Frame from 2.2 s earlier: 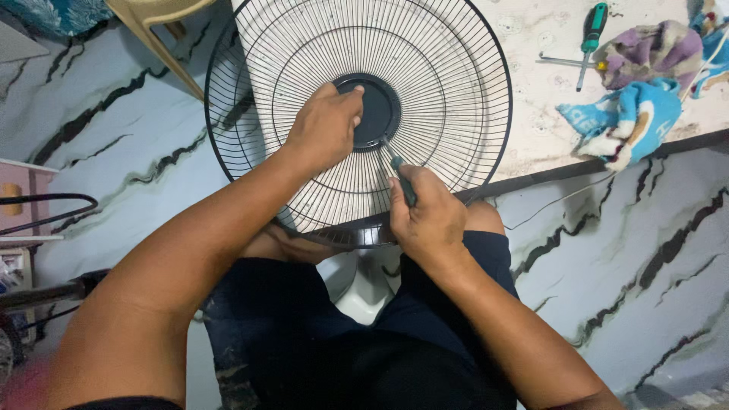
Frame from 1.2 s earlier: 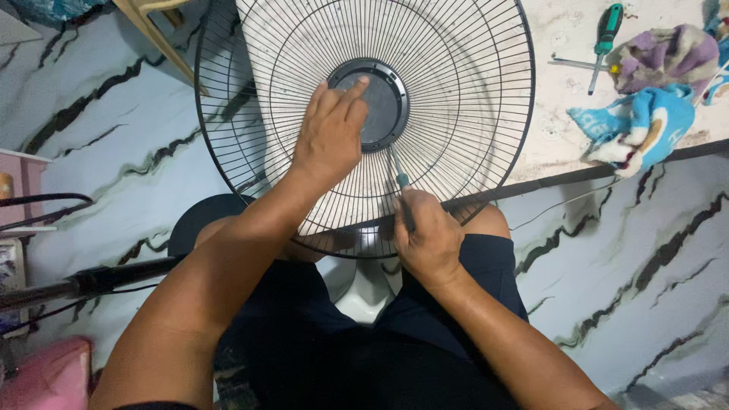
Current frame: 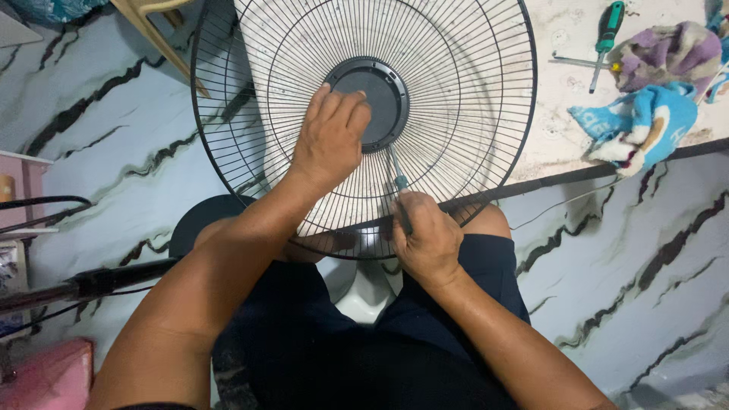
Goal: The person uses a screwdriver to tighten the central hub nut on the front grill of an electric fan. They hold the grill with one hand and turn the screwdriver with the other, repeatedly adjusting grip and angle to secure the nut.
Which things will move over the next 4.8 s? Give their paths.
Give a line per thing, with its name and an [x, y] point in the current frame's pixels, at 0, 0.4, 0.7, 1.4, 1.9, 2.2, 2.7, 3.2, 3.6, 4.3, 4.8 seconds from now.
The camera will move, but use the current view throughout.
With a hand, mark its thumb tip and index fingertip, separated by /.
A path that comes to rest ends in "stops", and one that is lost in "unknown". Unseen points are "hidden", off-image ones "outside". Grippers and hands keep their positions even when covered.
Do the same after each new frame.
left hand: [352, 124]/[365, 113] [362, 136]/[371, 118] [361, 128]/[366, 110] [363, 119]/[367, 107] [354, 107]/[360, 98] [354, 98]/[354, 93] [375, 139]/[386, 118] [377, 145]/[384, 126] [375, 140]/[383, 125] [362, 119]/[367, 106] [336, 91]/[338, 85]

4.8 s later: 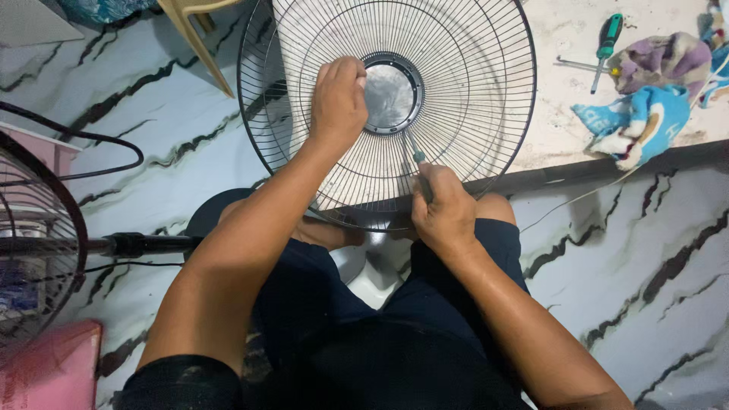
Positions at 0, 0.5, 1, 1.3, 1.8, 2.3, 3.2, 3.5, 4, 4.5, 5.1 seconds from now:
left hand: [359, 82]/[361, 76] [361, 80]/[360, 77] [373, 95]/[372, 92] [374, 95]/[373, 92] [372, 94]/[371, 90] [367, 88]/[368, 81] [368, 89]/[368, 81] [368, 88]/[368, 81] [370, 88]/[369, 85] [374, 91]/[370, 86] [372, 96]/[370, 88]

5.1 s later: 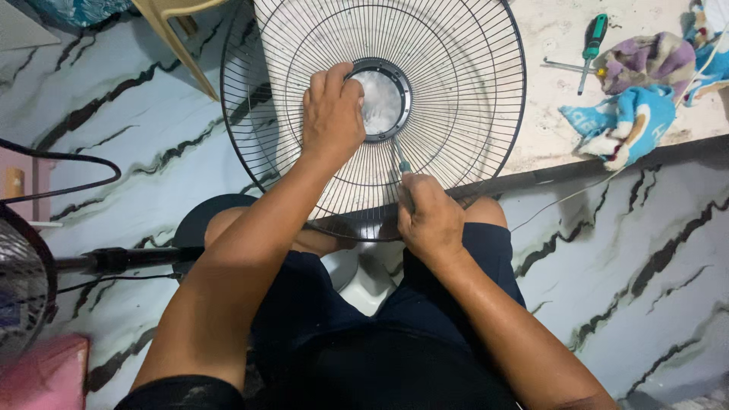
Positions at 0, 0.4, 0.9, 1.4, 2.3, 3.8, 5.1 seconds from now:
dark green-handled screwdriver: [404, 170] [405, 168] [405, 167] [407, 164] [433, 139] [424, 139] [425, 142]
left hand: [361, 104]/[359, 96] [361, 104]/[359, 92] [360, 101]/[360, 91] [360, 100]/[358, 88] [353, 83]/[354, 87] [380, 118]/[380, 113] [376, 120]/[380, 117]
right hand: [401, 193]/[406, 178] [403, 189]/[405, 172] [402, 186]/[406, 169] [404, 182]/[409, 165] [428, 148]/[435, 133] [420, 146]/[428, 134] [424, 155]/[428, 139]

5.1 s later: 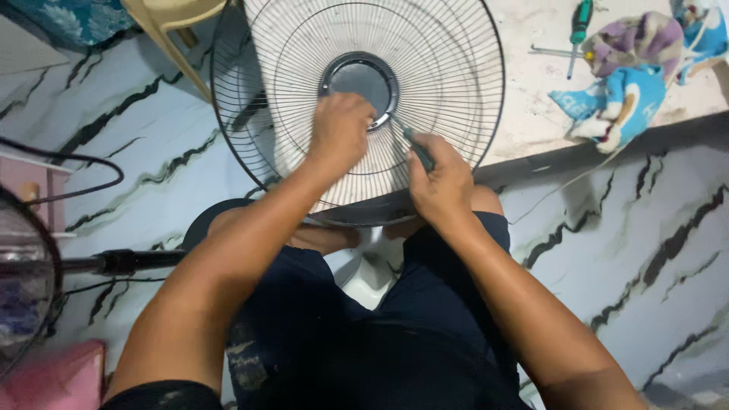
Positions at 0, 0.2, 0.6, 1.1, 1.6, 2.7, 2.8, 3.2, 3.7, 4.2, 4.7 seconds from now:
dark green-handled screwdriver: [412, 139] [410, 142] [420, 93] [413, 87] [403, 100] [411, 80] [404, 77] [362, 42] [356, 53] [354, 55] [333, 48]
left hand: [367, 122]/[371, 118] [371, 131]/[376, 111] [372, 121]/[374, 116] [351, 96]/[350, 99] [346, 113]/[354, 98] [364, 136]/[325, 100] [366, 134]/[325, 97] [366, 135]/[329, 96] [365, 136]/[324, 93] [366, 137]/[322, 92] [364, 136]/[328, 87]
right hand: [412, 151]/[415, 135] [408, 155]/[412, 138] [417, 100]/[426, 86] [412, 82]/[416, 82] [402, 109]/[406, 97] [405, 78]/[412, 73] [400, 73]/[406, 66] [356, 42]/[366, 33] [352, 51]/[360, 44] [348, 52]/[356, 47] [328, 54]/[327, 48]

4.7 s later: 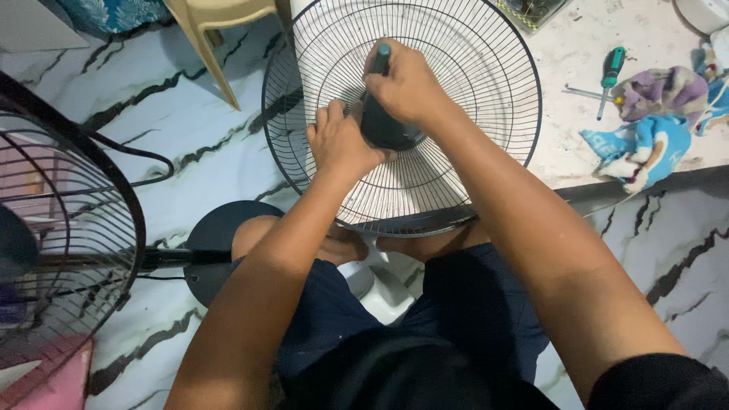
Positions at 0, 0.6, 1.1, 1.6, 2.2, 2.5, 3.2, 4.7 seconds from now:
dark green-handled screwdriver: [377, 73] [370, 74] [362, 81] [363, 81] [380, 79] [386, 73] [386, 75] hidden
left hand: [393, 160]/[362, 108] [394, 160]/[361, 112] [393, 162]/[363, 127] [395, 161]/[362, 113] [395, 160]/[357, 116] [392, 162]/[356, 114] [394, 164]/[356, 112] [394, 166]/[360, 116]
right hand: [372, 79]/[371, 72] [368, 31]/[364, 64] [358, 49]/[345, 51] [357, 43]/[357, 50] [392, 43]/[375, 40] [396, 39]/[384, 34] [398, 40]/[384, 37] [342, 43]/[354, 55]

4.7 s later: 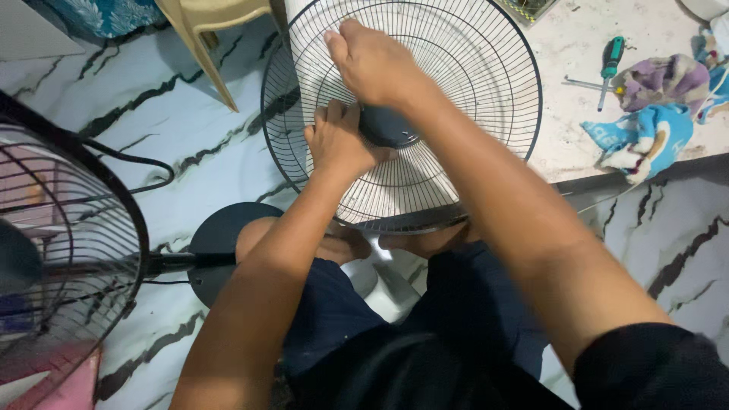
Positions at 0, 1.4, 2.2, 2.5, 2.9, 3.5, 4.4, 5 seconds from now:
left hand: [394, 159]/[358, 110] [396, 155]/[359, 102] [393, 156]/[358, 109] [397, 155]/[358, 95] [397, 154]/[359, 99] [397, 155]/[357, 100] [396, 155]/[360, 105] [396, 156]/[360, 99]
right hand: [337, 36]/[350, 48] [382, 69]/[375, 67] [376, 74]/[369, 79] [387, 65]/[376, 64] [384, 67]/[374, 71] [382, 68]/[374, 75] [382, 67]/[371, 70] [377, 78]/[373, 69]

